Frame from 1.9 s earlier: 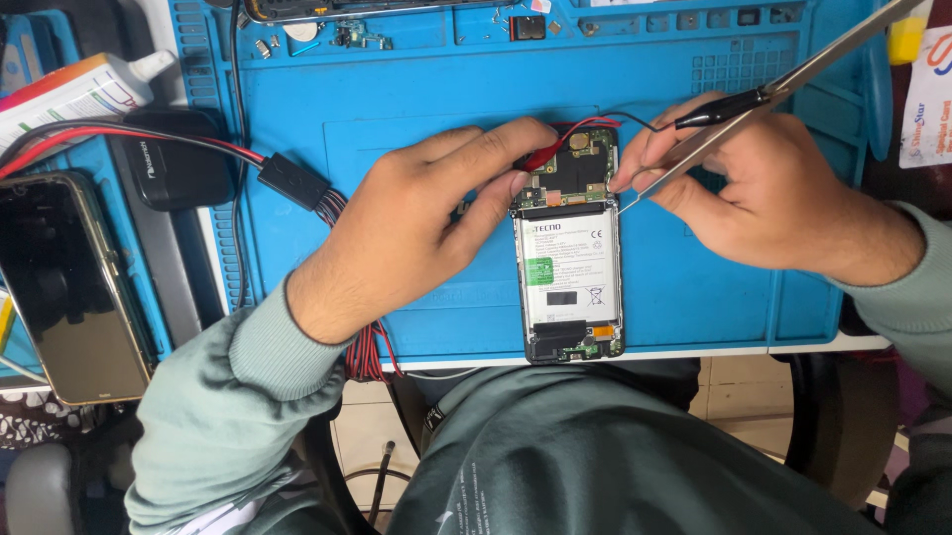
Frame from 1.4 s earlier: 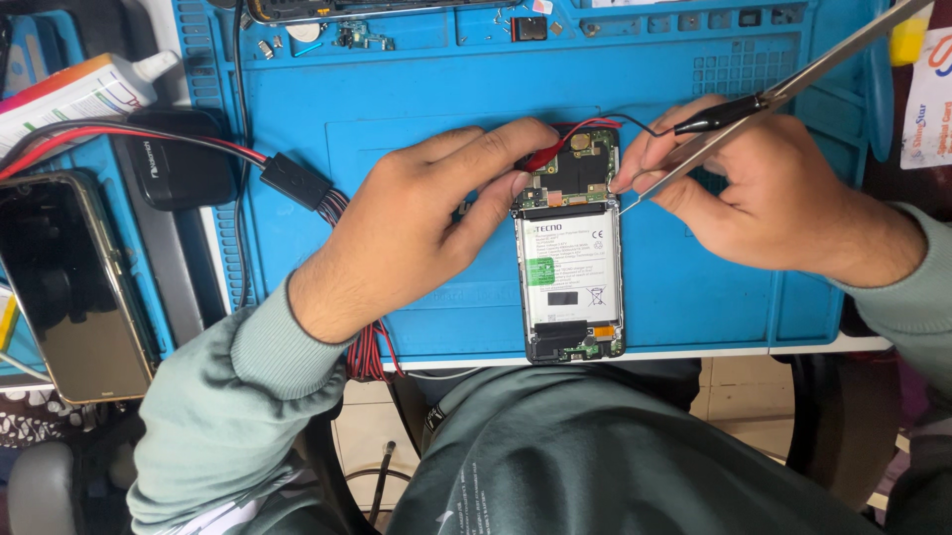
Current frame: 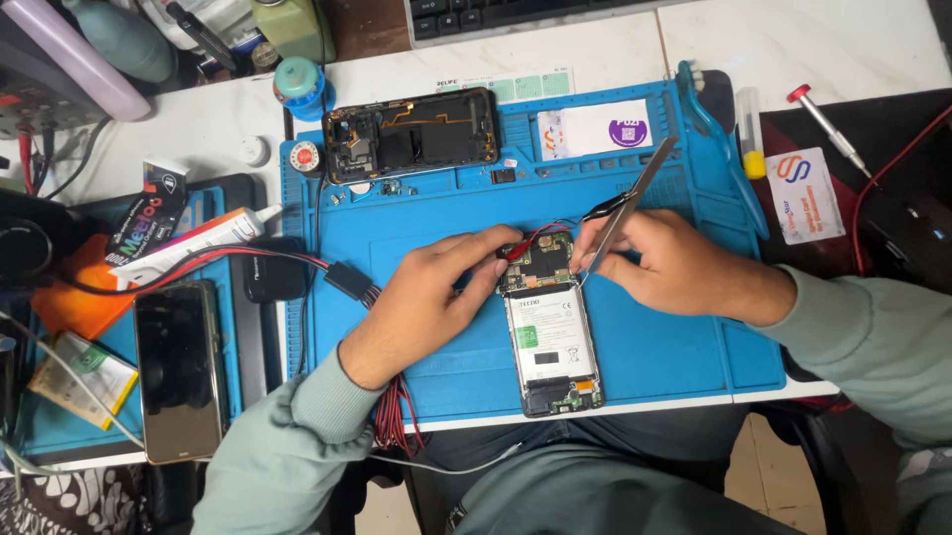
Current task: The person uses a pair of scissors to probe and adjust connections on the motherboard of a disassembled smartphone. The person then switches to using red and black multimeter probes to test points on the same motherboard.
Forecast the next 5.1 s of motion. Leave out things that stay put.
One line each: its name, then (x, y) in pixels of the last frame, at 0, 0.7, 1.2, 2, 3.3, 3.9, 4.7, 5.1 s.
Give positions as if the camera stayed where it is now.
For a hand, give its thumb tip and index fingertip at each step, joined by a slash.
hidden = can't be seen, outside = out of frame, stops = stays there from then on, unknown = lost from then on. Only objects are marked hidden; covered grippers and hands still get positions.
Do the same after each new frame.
metal tweezers with black clip lead: (628, 205) (623, 202) (625, 202) (628, 201) (623, 203) (627, 202) (642, 199) (639, 188)

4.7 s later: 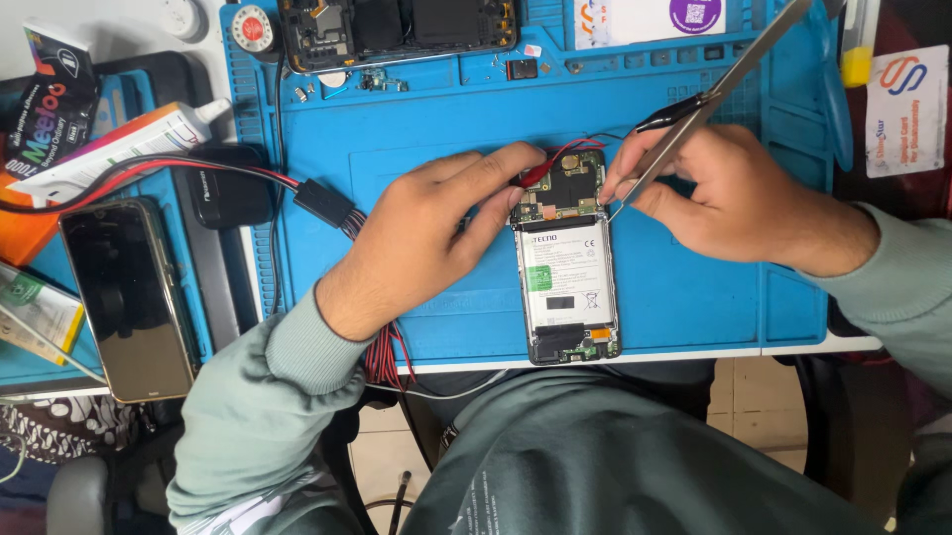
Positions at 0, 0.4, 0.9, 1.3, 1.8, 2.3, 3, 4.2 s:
right hand: (623, 189)/(618, 173) (628, 183)/(631, 156) (629, 189)/(624, 172) stops

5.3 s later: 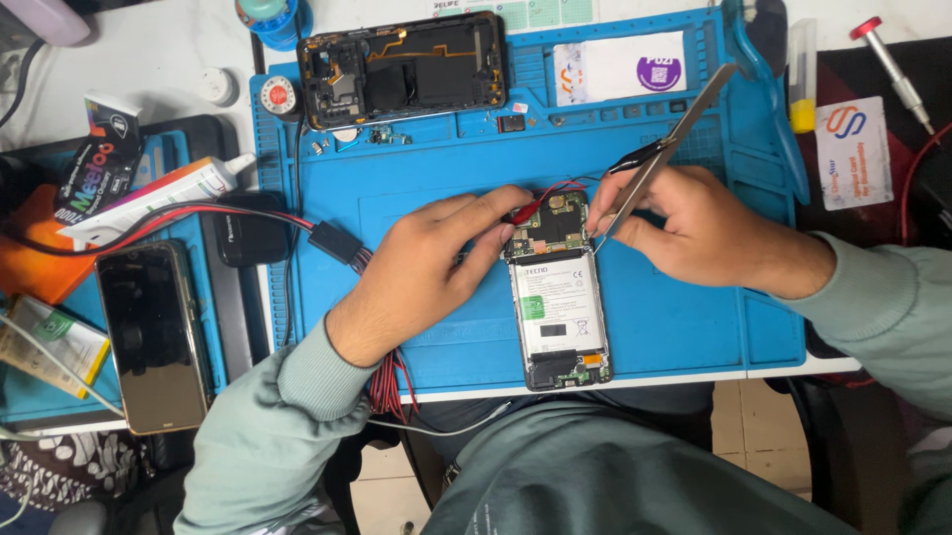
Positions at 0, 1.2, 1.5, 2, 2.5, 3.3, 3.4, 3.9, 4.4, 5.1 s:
metal tweezers with black clip lead: (660, 156) (670, 149) (678, 153) (684, 159) (687, 162) (679, 166) (680, 162) (653, 161) stops
right hand: (605, 226)/(603, 209) (611, 224)/(609, 207) (614, 224)/(613, 209) (619, 230)/(616, 212) (617, 230)/(616, 220) (628, 215)/(630, 201) (626, 217)/(624, 208) (605, 224)/(597, 215) stops

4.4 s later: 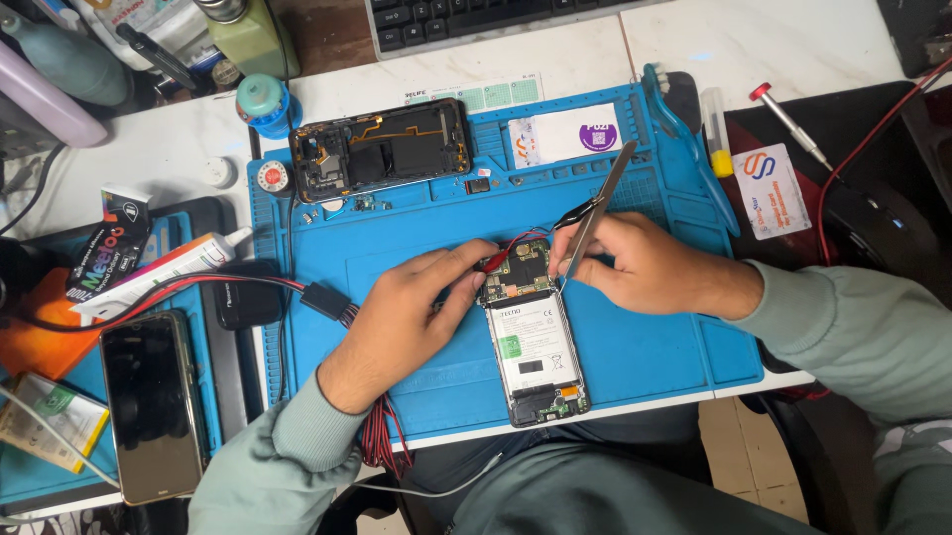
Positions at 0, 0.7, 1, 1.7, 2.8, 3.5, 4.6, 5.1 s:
metal tweezers with black clip lead: (597, 211) (598, 211) (617, 204) (622, 208) (613, 213) (600, 211) (623, 209) (624, 209)
left hand: (478, 283)/(491, 245) (479, 281)/(492, 243) (476, 277)/(489, 243) (456, 288)/(492, 242) (454, 289)/(490, 247) (460, 279)/(494, 244) (463, 286)/(492, 243) (465, 285)/(492, 243)

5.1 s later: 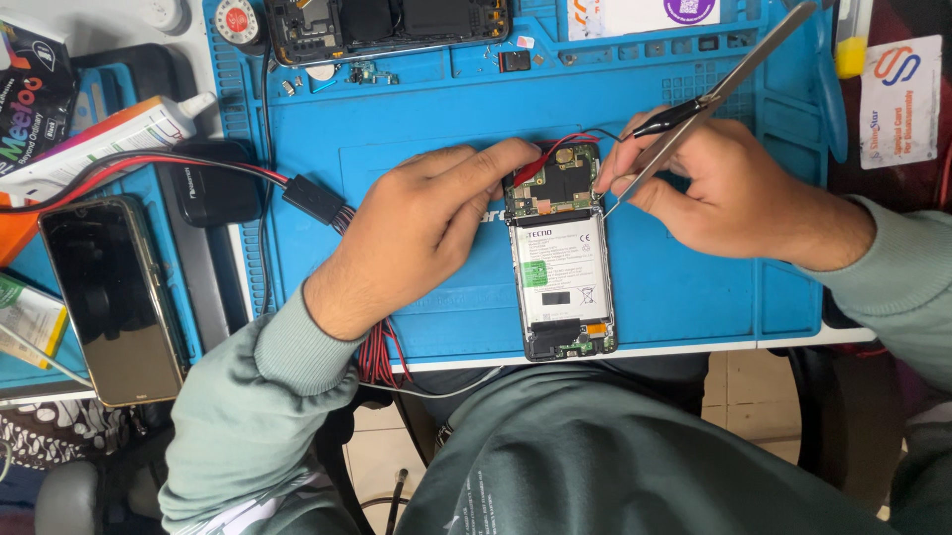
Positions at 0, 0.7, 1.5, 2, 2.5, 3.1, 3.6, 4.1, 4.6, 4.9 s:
metal tweezers with black clip lead: (702, 110) (707, 111) (704, 110) (703, 110) (670, 113) stops

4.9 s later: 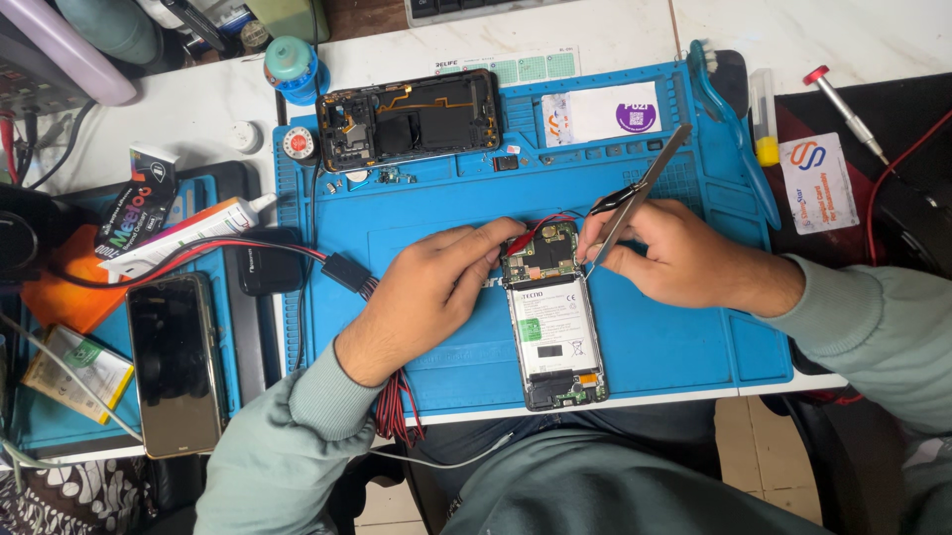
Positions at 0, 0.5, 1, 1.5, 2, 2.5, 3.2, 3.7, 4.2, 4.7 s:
metal tweezers with black clip lead: (637, 195) (638, 195) (639, 195) (639, 195) (639, 196) (639, 196) (646, 190) (675, 192) stops
right hand: (596, 254)/(591, 246) (595, 255)/(590, 247) (595, 254)/(590, 246) (595, 255)/(591, 247) (596, 255)/(590, 247) (596, 256)/(591, 248) (596, 252)/(589, 241) (607, 256)/(611, 247) stops

